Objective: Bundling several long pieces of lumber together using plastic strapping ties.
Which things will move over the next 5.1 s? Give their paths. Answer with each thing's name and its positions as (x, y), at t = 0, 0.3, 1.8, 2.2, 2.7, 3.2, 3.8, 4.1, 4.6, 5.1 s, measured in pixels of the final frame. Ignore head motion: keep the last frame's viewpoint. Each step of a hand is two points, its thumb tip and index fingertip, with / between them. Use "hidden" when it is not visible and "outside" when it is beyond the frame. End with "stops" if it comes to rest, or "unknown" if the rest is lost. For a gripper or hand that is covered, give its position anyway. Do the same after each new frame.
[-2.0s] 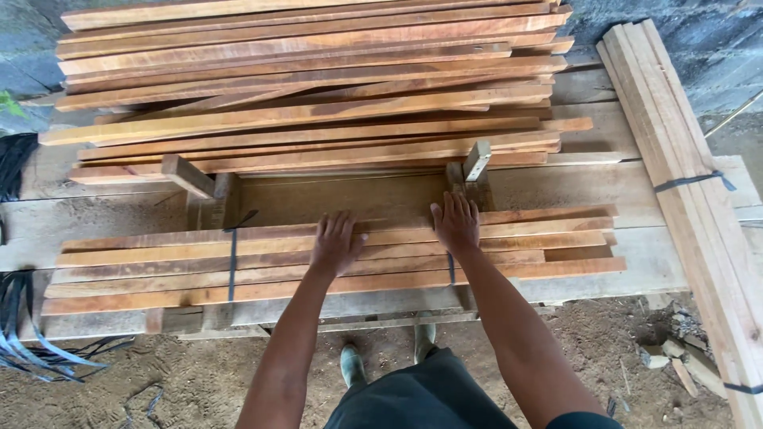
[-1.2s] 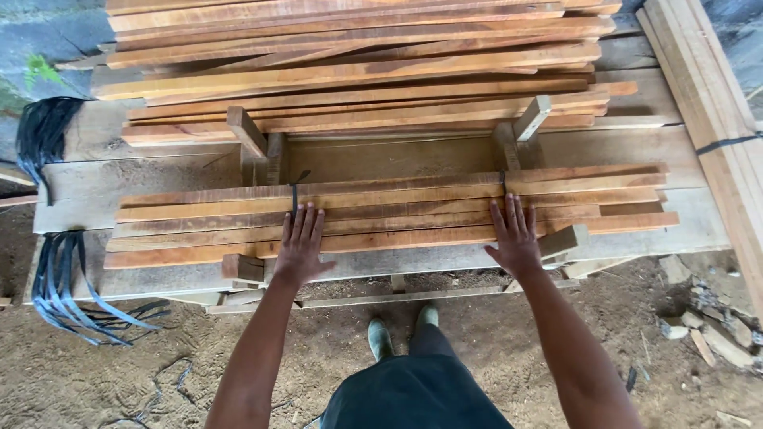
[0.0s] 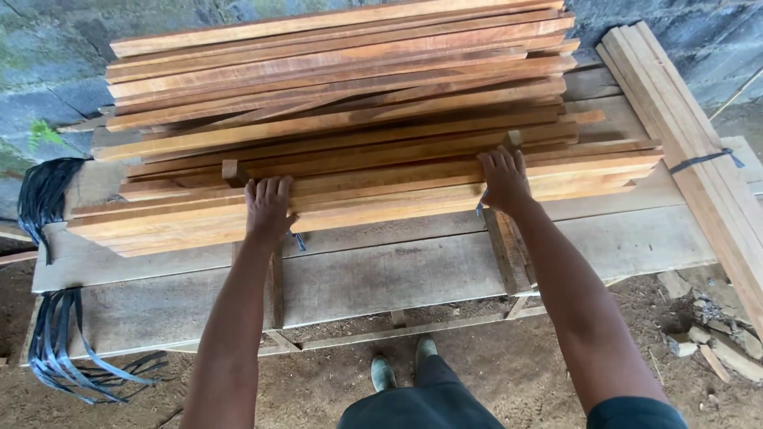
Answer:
strapped bundle of reddish wooden slats: (376, 199) (370, 198) (379, 201) (375, 198) (378, 201) (397, 202) (418, 194) stops
left hand: (293, 218)/(287, 179) (293, 221)/(284, 183) (342, 218)/(346, 183) (341, 215)/(345, 182) (355, 217)/(346, 185) (373, 217)/(358, 190) (487, 202)/(464, 178) stops
right hand: (484, 201)/(481, 154) (474, 203)/(482, 157) (416, 211)/(424, 176) (414, 210)/(424, 176) (419, 210)/(427, 175) (439, 212)/(428, 180) (572, 189)/(569, 165) (577, 188)/(587, 170) (579, 191)/(569, 167) (576, 192)/(569, 168)

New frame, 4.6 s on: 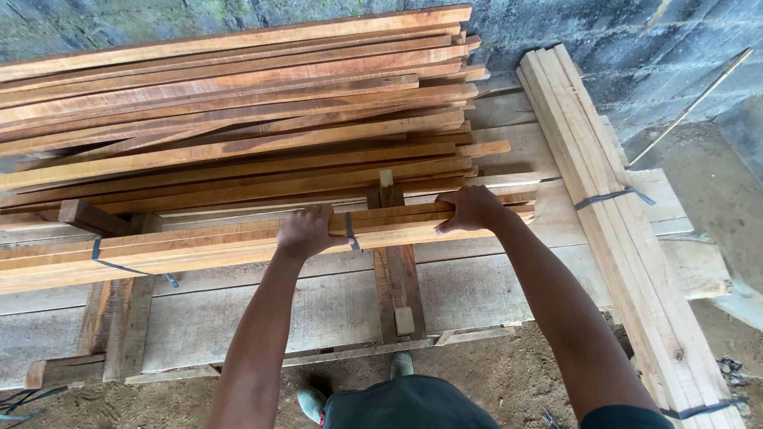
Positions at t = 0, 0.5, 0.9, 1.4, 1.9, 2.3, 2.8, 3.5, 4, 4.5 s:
strapped bundle of reddish wooden slats: (229, 243) (230, 242) (229, 245) (235, 248) (236, 244) (226, 245) (229, 244) (223, 244) (195, 250) (167, 252)
left hand: (347, 245)/(324, 218) (347, 246)/(324, 218) (348, 245)/(327, 216) (293, 255)/(283, 222) (198, 261)/(179, 225) (190, 260)/(166, 229) (189, 259)/(172, 230) (154, 262)/(153, 232) (39, 279)/(40, 239) (60, 277)/(39, 243)
right hand: (438, 235)/(438, 206) (437, 235)/(440, 206) (424, 236)/(424, 204) (331, 252)/(334, 217) (268, 254)/(275, 220) (263, 253)/(273, 226) (262, 253)/(270, 225) (259, 253)/(277, 221) (109, 275)/(134, 242) (94, 274)/(112, 243)

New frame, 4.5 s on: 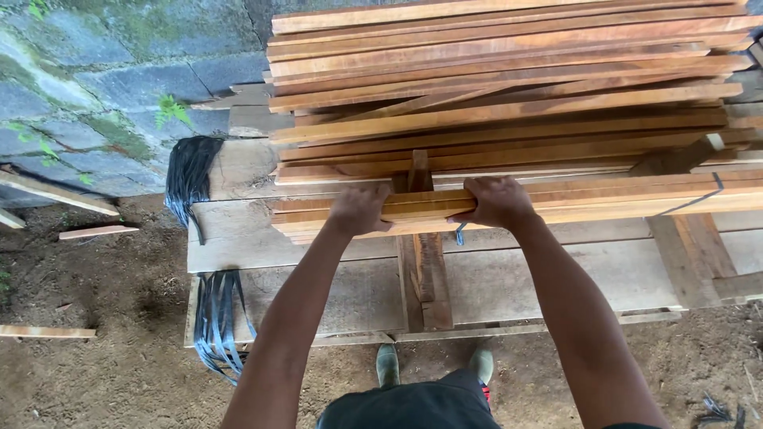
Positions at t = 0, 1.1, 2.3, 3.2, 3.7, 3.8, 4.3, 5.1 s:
left hand: (385, 226)/(380, 191) (262, 198)/(284, 190) (258, 215)/(270, 209) (259, 206)/(270, 192) (271, 201)/(277, 196) (292, 194)/(289, 191) (404, 213)/(377, 194) (442, 190)/(412, 195)
right hand: (455, 220)/(471, 193) (445, 216)/(467, 200) (380, 224)/(405, 198) (378, 225)/(403, 197) (381, 225)/(401, 196) (382, 225)/(402, 197) (423, 224)/(424, 194) (582, 213)/(593, 186)

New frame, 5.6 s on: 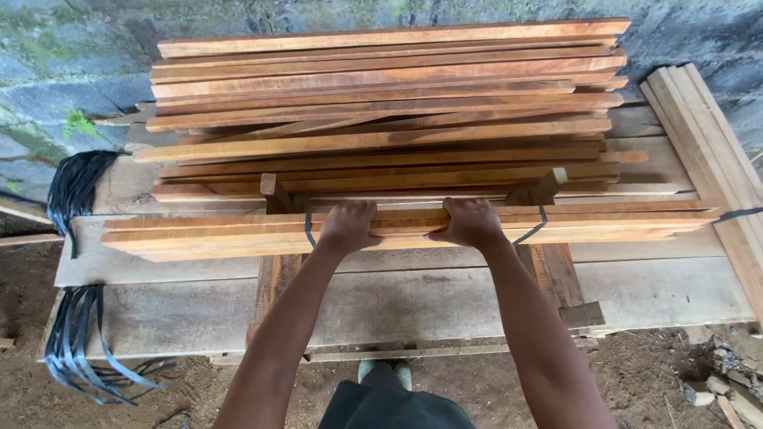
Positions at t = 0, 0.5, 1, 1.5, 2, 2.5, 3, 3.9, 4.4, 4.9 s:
strapped bundle of reddish wooden slats: (415, 226) (405, 227) (403, 227) (410, 227) (411, 243) (407, 259) (414, 245) (409, 247) (408, 248) (416, 246)
left hand: (375, 242)/(368, 210) (372, 238)/(366, 213) (376, 240)/(370, 201) (376, 239)/(367, 214) (372, 260)/(367, 232) (376, 280)/(369, 249) (377, 249)/(373, 215) (382, 212)/(366, 228) (373, 209)/(367, 213) (380, 257)/(369, 230)
right hand: (432, 239)/(449, 213) (436, 231)/(447, 213) (425, 239)/(442, 213) (432, 238)/(450, 216) (435, 259)/(451, 237) (438, 275)/(453, 249) (430, 245)/(447, 222) (428, 209)/(446, 224) (427, 210)/(447, 211) (453, 264)/(465, 226)

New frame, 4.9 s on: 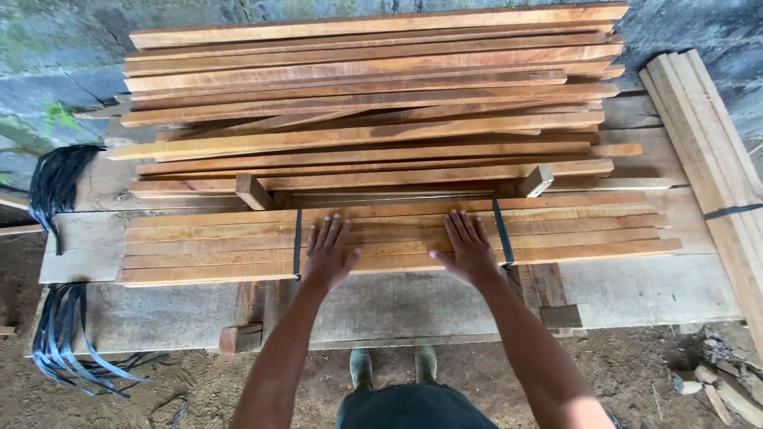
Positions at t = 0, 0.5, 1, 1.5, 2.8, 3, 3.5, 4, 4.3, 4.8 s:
strapped bundle of reddish wooden slats: (396, 237) (398, 233) (393, 233) (397, 228) (400, 200) (400, 199) (400, 198) (401, 197) (403, 199) (400, 210)
left hand: (359, 249)/(348, 221) (321, 261)/(335, 230) (317, 271)/(336, 227) (306, 246)/(327, 217) (363, 212)/(363, 177) (332, 218)/(333, 181) (332, 216)/(329, 187) (335, 215)/(334, 181) (338, 212)/(333, 184) (336, 227)/(330, 200)
right hand: (433, 255)/(445, 216) (483, 257)/(469, 223) (487, 255)/(469, 221) (501, 234)/(484, 217) (439, 211)/(434, 176) (479, 211)/(478, 175) (480, 209)/(482, 179) (477, 208)/(480, 179) (472, 209)/(475, 173) (474, 221)/(477, 191)

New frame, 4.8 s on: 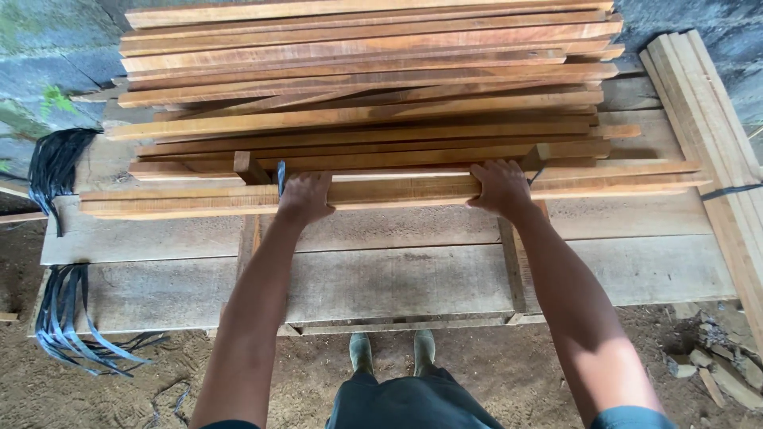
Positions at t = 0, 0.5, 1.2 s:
strapped bundle of reddish wooden slats: (396, 192) (399, 235) (393, 223)
left hand: (331, 210)/(325, 182) (325, 251)/(324, 220) (346, 236)/(330, 200)
right hand: (471, 203)/(474, 173) (477, 247)/(471, 209) (448, 233)/(467, 191)

